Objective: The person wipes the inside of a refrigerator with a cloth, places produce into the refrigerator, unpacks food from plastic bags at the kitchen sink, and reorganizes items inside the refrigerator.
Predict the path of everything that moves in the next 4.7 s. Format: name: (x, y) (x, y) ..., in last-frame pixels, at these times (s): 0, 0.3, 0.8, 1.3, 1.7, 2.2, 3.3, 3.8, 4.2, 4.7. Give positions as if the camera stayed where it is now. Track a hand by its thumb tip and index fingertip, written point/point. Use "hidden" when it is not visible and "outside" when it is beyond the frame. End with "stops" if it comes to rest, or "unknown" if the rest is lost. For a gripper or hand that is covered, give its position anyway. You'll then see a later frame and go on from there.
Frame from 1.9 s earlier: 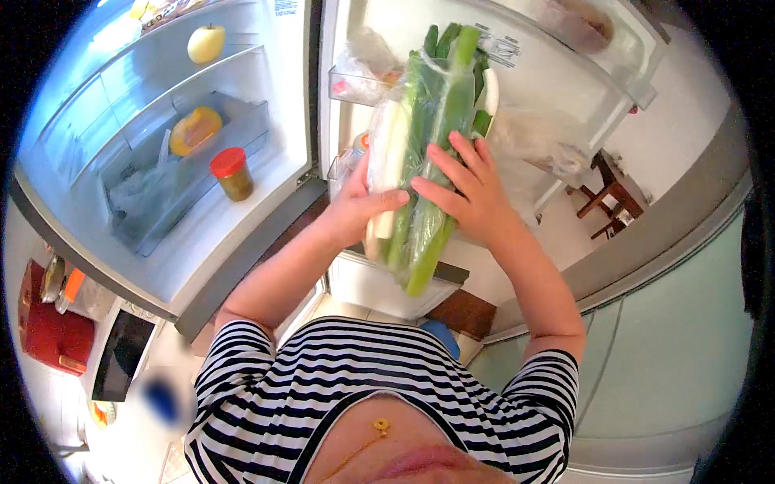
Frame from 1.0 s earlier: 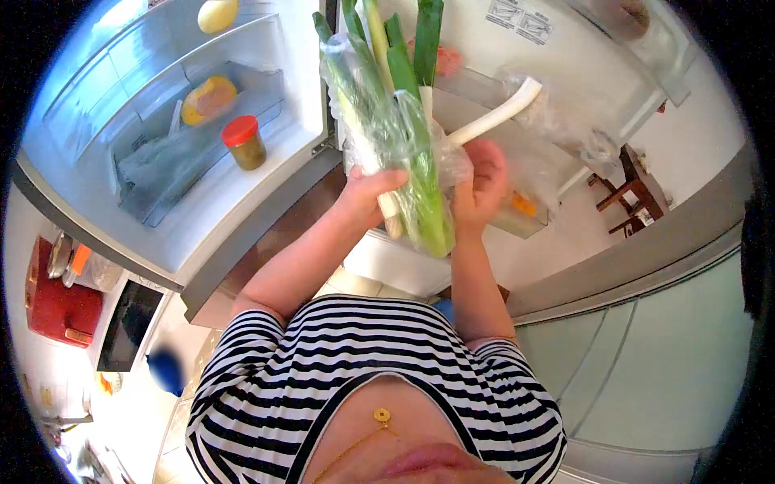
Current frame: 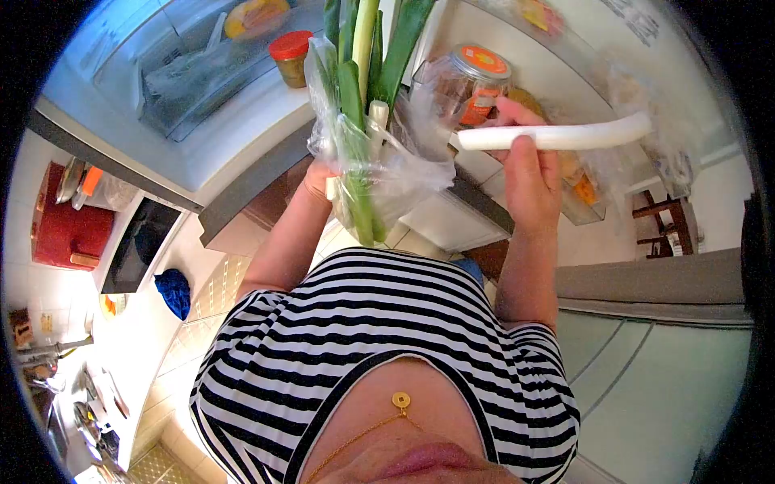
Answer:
leeks in a clear plastic bag: (363, 127) (361, 122) (369, 127) (362, 147) (366, 146) (374, 166) (234, 25) (233, 10) (258, 10) (256, 14)
white leek stalk piece: (553, 136) (432, 119) (399, 158) (380, 181) hidden hidden hidden hidden hidden hidden
left hand: (344, 129)/(368, 105) (351, 150)/(375, 108) (363, 180)/(386, 128) (352, 191)/(394, 150) (371, 211)/(396, 180) (392, 210)/(394, 152) (197, 21)/(202, 17) (191, 0)/(186, 8) outside outside
right hand: (509, 131)/(494, 107) (412, 173)/(415, 148) (395, 197)/(403, 180) (429, 235)/(438, 221) (417, 194)/(416, 190) (297, 148)/(291, 140) (348, 222)/(305, 224) (403, 199)/(375, 174) (389, 161)/(366, 120) (386, 133)/(372, 95)

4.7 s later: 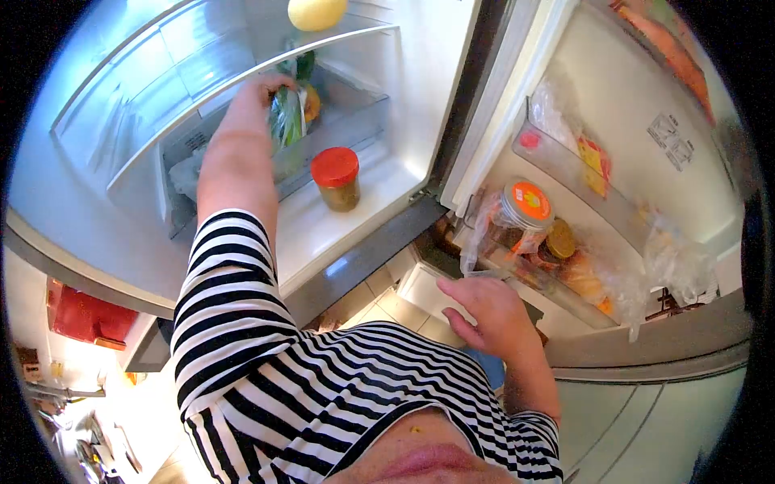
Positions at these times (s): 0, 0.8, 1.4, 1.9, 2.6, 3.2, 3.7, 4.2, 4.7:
clear bag of red and yellow packets: (576, 148) (576, 148) (576, 148) (576, 147) (618, 108) (643, 170) (505, 278) (462, 275) (471, 275)
left hand: (296, 84)/(297, 87) (303, 91)/(284, 97) (487, 134)/(491, 109) (590, 161)/(588, 128) (634, 103)/(621, 79) (676, 211)/(690, 163) (497, 270)/(519, 253) (442, 290)/(447, 254) (458, 317)/(447, 257)
right hand: (452, 310)/(444, 279) (470, 313)/(465, 280) (680, 319)/(696, 302) (683, 280)/(694, 258) (676, 288)/(692, 268) (685, 336)/(718, 322) (557, 266)/(543, 247) (498, 276)/(492, 254) (476, 290)/(476, 270)

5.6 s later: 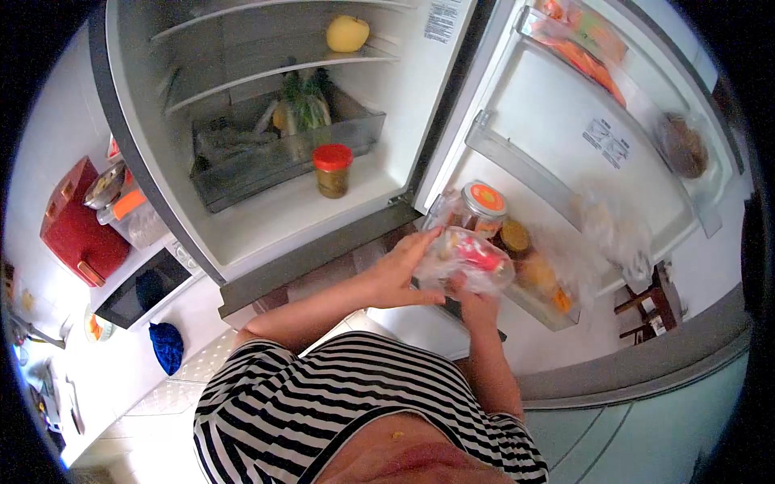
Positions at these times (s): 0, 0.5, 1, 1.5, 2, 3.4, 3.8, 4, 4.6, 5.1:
clear bag of red and yellow packets: (466, 260) (488, 265) (485, 263) (489, 263) (490, 263) (487, 265) stops
left hand: (437, 291)/(438, 228) (411, 270)/(409, 218) (402, 235)/(398, 184) (352, 69)/(350, 72) (339, 43)/(349, 53) (442, 21)/outside outside outside/(443, 1) (443, 7)/(435, 0) (462, 20)/(454, 2)
right hand: (452, 277)/(466, 256) (488, 285)/(498, 263) (494, 283)/(496, 269) (494, 284)/(495, 268) (491, 284)/(499, 266) (489, 282)/(494, 263) stops

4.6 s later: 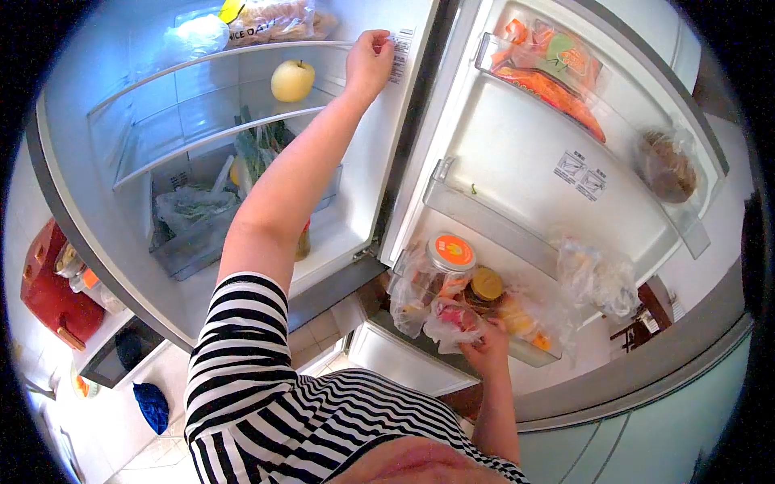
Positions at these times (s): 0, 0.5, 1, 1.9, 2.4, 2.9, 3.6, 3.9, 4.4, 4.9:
clear bag of red and yellow packets: (455, 322) (453, 325) (455, 321) (472, 340) (407, 331) (398, 347) (376, 348) (384, 330) (389, 279) (303, 271)
clear bag with yellow-edged food package: (595, 276) (595, 276) (595, 276) (595, 276) (595, 276) (603, 257) (547, 189) (537, 191) (408, 341) (373, 294)
left hand: (392, 40)/(384, 33) (410, 56)/(400, 35) (309, 16)/outside (403, 320)/(430, 243) (411, 340)/(413, 315) (398, 353)/(400, 325) (377, 354)/(377, 327) (386, 337)/(383, 304) (348, 310)/(399, 296) (330, 315)/(344, 288)
right hand: (462, 340)/(466, 323) (460, 343)/(464, 324) (458, 341)/(464, 319) (463, 350)/(485, 321) (453, 373)/(477, 328) (616, 237)/(619, 228) (576, 156)/(567, 147) (563, 150)/(550, 137) (423, 364)/(412, 372) (402, 325)/(419, 282)

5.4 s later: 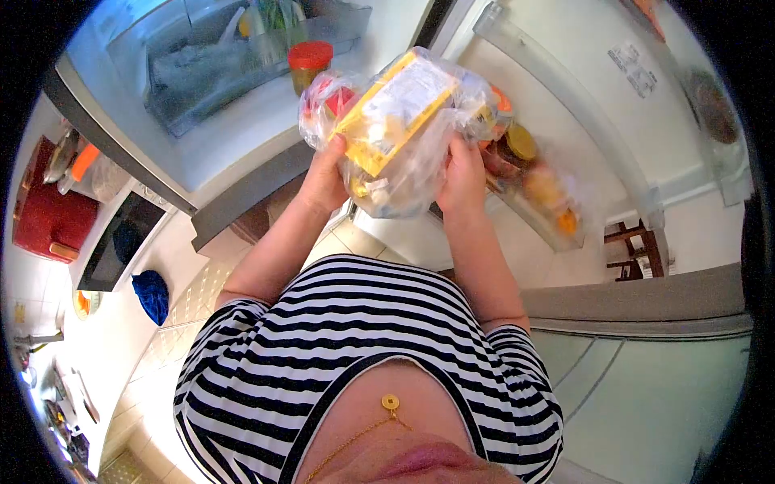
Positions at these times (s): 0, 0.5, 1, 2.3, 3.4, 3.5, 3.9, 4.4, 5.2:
clear bag of red and yellow packets: (331, 106) (325, 130) (312, 137) (190, 356) outside outside outside outside hidden
clear bag with yellow-edged food package: (409, 131) (414, 139) (432, 154) (185, 307) (113, 448) (112, 454) outside outside hidden
left hand: (341, 129)/(358, 118) (306, 132)/(339, 120) (307, 140)/(316, 125) (185, 367)/(186, 327) outside outside outside outside unknown
right hand: (450, 126)/(438, 114) (459, 136)/(440, 123) (467, 151)/(448, 135) (189, 314)/(175, 297) (103, 447)/(100, 444) (103, 453)/(101, 452) outside unknown

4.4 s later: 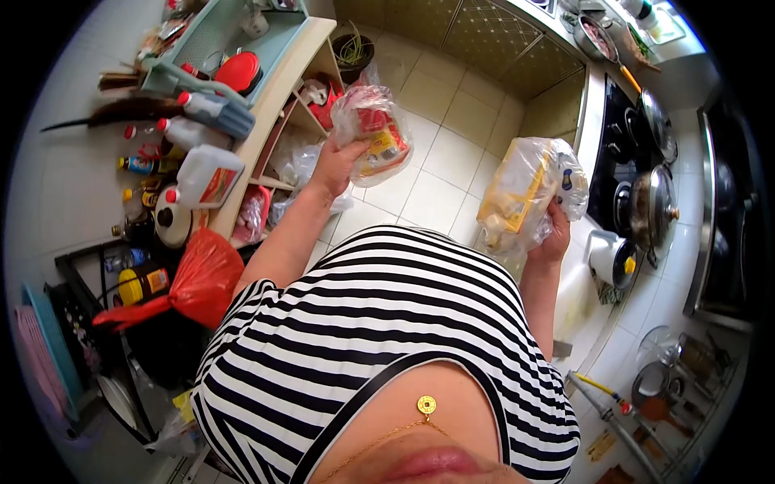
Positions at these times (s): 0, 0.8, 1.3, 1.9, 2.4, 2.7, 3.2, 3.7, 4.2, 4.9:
clear bag of red and yellow packets: (373, 133) outside outside outside outside outside outside outside outside outside
clear bag with yellow-edged food package: (533, 194) (542, 30) outside outside outside outside stops
left hand: (367, 141)/(368, 122) outside outside outside outside outside outside outside outside outside
right hand: (553, 198)/(550, 176) (556, 27)/(549, 19) outside outside outside outside outside outside outside outside

